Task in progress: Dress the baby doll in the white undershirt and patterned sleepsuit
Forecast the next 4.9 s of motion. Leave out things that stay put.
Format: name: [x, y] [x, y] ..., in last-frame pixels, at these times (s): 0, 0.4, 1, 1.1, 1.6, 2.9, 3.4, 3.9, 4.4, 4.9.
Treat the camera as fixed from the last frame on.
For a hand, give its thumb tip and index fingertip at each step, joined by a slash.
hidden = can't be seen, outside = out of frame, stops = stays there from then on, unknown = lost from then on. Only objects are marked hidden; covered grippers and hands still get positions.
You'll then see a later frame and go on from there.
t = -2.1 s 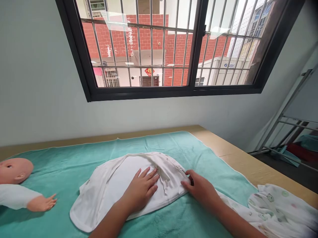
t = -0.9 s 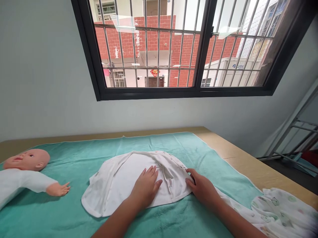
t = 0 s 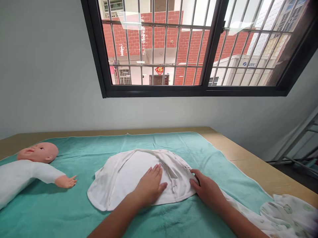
left hand: [167, 184]/[164, 169] [160, 169]/[159, 161] [170, 177]/[169, 169] [163, 167]/[161, 162] [170, 169]/[171, 166] [157, 211]/[161, 189] [136, 174]/[136, 165] [138, 176]/[139, 166] [139, 179]/[140, 167] [138, 180]/[140, 168]
right hand: [193, 179]/[189, 173] [193, 179]/[189, 173] [193, 179]/[189, 174] [193, 179]/[189, 174] [194, 179]/[189, 175] [190, 176]/[189, 173] [190, 175]/[189, 172] [184, 179]/[181, 171] [138, 173]/[141, 161] [142, 174]/[147, 161]

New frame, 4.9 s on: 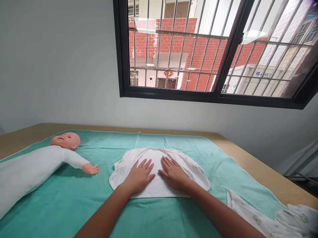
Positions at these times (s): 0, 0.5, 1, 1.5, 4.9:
baby doll: [35, 165] [35, 165] [35, 165] [35, 165] [156, 167]
right hand: [159, 170]/[161, 159] [159, 173]/[161, 161] [152, 155]/[153, 149] unknown

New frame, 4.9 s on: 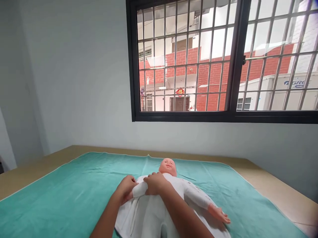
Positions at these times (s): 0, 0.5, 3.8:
white printed baby shirt: [137, 215] [114, 217] [123, 194]
right hand: [146, 195]/[145, 185] [141, 190]/[143, 181] [173, 179]/[173, 189]

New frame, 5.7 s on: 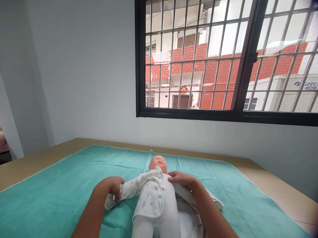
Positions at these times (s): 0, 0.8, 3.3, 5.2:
left hand: [114, 203]/[124, 191] [139, 180]/[142, 173] [130, 197]/[134, 196] unknown

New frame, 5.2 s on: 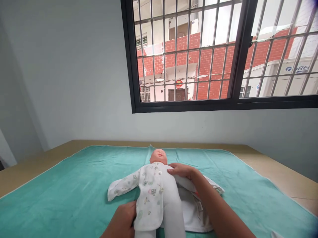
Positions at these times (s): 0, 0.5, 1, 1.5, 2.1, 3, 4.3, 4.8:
baby doll: [159, 192] [159, 192] [159, 192] [159, 192] [158, 181] [155, 180] hidden [157, 189]
white printed baby shirt: hidden hidden [153, 193] [158, 197] [184, 205] [212, 207] [186, 190] [162, 181]
right hand: [167, 172]/[166, 173] [168, 167]/[166, 169] [169, 165]/[167, 170] [201, 174]/[197, 175] [199, 178]/[200, 180] [213, 157]/[211, 166] [185, 179]/[186, 177] [162, 214]/[157, 204]

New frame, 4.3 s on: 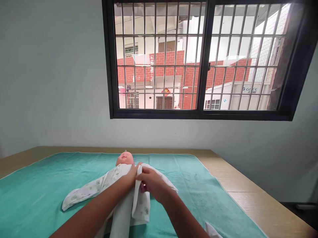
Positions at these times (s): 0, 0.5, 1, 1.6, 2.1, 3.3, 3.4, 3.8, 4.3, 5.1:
white printed baby shirt: [132, 188] [118, 184] [117, 183] [122, 186] [120, 188] [120, 193] stops
patterned baby pants: [213, 231] [213, 231] [213, 231] [213, 231] [213, 231] outside outside [133, 215] [122, 217] [122, 214]
right hand: [136, 180]/[138, 178] [113, 216]/[108, 206] [108, 216]/[102, 202] [105, 216]/[99, 212] [105, 225]/[101, 225] unknown

